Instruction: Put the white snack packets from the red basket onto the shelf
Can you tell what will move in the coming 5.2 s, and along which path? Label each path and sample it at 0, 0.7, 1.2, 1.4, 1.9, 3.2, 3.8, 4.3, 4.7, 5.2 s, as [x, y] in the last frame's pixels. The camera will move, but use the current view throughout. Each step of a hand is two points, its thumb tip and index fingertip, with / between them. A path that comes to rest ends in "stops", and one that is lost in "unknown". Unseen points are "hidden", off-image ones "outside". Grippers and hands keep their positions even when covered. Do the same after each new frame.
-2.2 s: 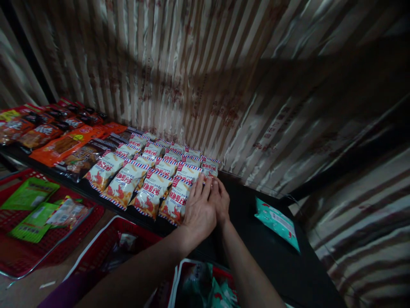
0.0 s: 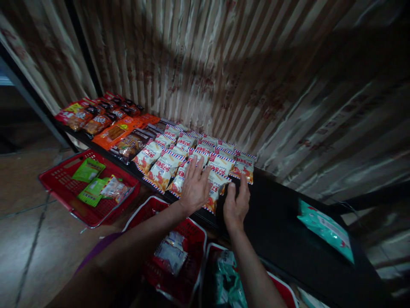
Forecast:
left hand: [227, 185]/[230, 170] [189, 186]/[186, 170] [192, 184]/[187, 169] [191, 184]/[186, 168] [191, 184]/[186, 168] [209, 229]/[221, 218] [203, 199]/[209, 185] [202, 197]/[209, 185] stops
right hand: [252, 188]/[260, 177] [205, 195]/[215, 182] [206, 192]/[214, 180] [205, 192]/[214, 179] [204, 192]/[214, 180] [217, 253]/[219, 234] [221, 198]/[222, 183] [227, 204]/[223, 190] stops

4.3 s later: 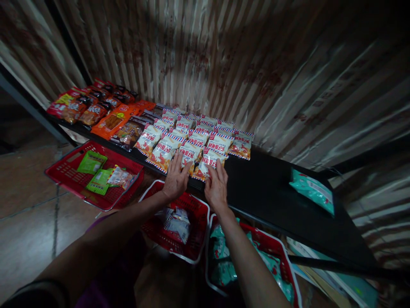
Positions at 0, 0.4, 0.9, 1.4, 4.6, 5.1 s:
white snack packet with striped edges: [177, 223] [177, 223] [177, 223] [177, 223] [184, 233] [185, 295]
left hand: [206, 177]/[212, 165] [205, 177]/[212, 165] [204, 177]/[211, 165] [203, 177]/[212, 165] [207, 228]/[205, 224] [223, 272]/[221, 262]
right hand: [230, 181]/[225, 169] [231, 182]/[226, 170] [229, 181]/[224, 168] [228, 182]/[224, 168] [213, 237]/[211, 231] [252, 281]/[246, 265]

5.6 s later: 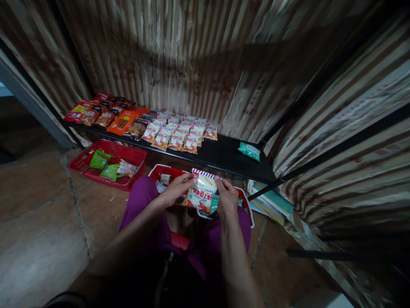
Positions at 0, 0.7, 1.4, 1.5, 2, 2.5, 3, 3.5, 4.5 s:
white snack packet with striped edges: [203, 192] [199, 197] [199, 195] [198, 194] [197, 187] [196, 180] [201, 179] [201, 176] [205, 175]
left hand: [219, 185]/[218, 184] [218, 188]/[215, 191] [214, 185]/[212, 190] [213, 184]/[212, 189] [212, 179]/[212, 183] [211, 173]/[211, 177] [214, 181]/[214, 181] [217, 188]/[214, 184] [218, 170]/[217, 166]
right hand: [235, 180]/[235, 182] [233, 182]/[232, 189] [232, 184]/[229, 186] [232, 184]/[228, 185] [228, 185]/[224, 185] [224, 187]/[221, 183] [230, 186]/[226, 184] [225, 189]/[226, 183] [230, 194]/[231, 185]

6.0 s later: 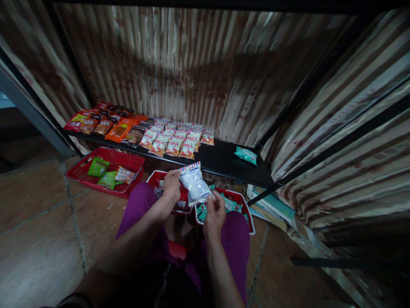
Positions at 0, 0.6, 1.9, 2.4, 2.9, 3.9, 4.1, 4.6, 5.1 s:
white snack packet with striped edges: [195, 184] [199, 186] [189, 195] [195, 191] [203, 190] [221, 146] [221, 142] stops
left hand: [200, 175]/[199, 177] [207, 174]/[209, 173] unknown
right hand: [230, 199]/[233, 195] [235, 201]/[233, 196] [210, 215]/[217, 193] [217, 204]/[223, 192] [230, 199]/[225, 198] [237, 155]/[238, 155] [236, 150]/[237, 150] [234, 147]/[234, 147] [234, 148]/[234, 148]

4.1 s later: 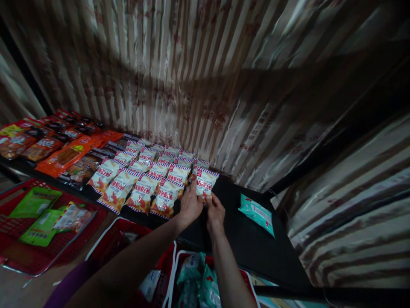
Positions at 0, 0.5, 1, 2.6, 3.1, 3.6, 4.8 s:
white snack packet with striped edges: [204, 184] [203, 177] [202, 177] [142, 235] stops
white snack packet with striped edges: hidden hidden hidden [126, 274] [130, 268] [134, 262] outside
right hand: [227, 198]/[229, 194] [225, 189]/[226, 187] [224, 190]/[225, 188] [159, 294]/[158, 287] unknown

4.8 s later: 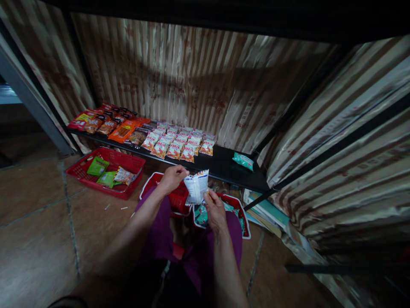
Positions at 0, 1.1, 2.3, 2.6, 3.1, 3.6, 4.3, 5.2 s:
white snack packet with striped edges: [197, 187] [204, 180] [198, 179] [202, 175] [207, 184] [199, 190] [203, 187] [197, 181]
right hand: [224, 197]/[225, 190] [232, 194]/[230, 193] [229, 195]/[232, 188] [225, 193]/[227, 185] [226, 195]/[230, 189] [226, 200]/[226, 192] [229, 197]/[229, 193] [218, 200]/[223, 192]

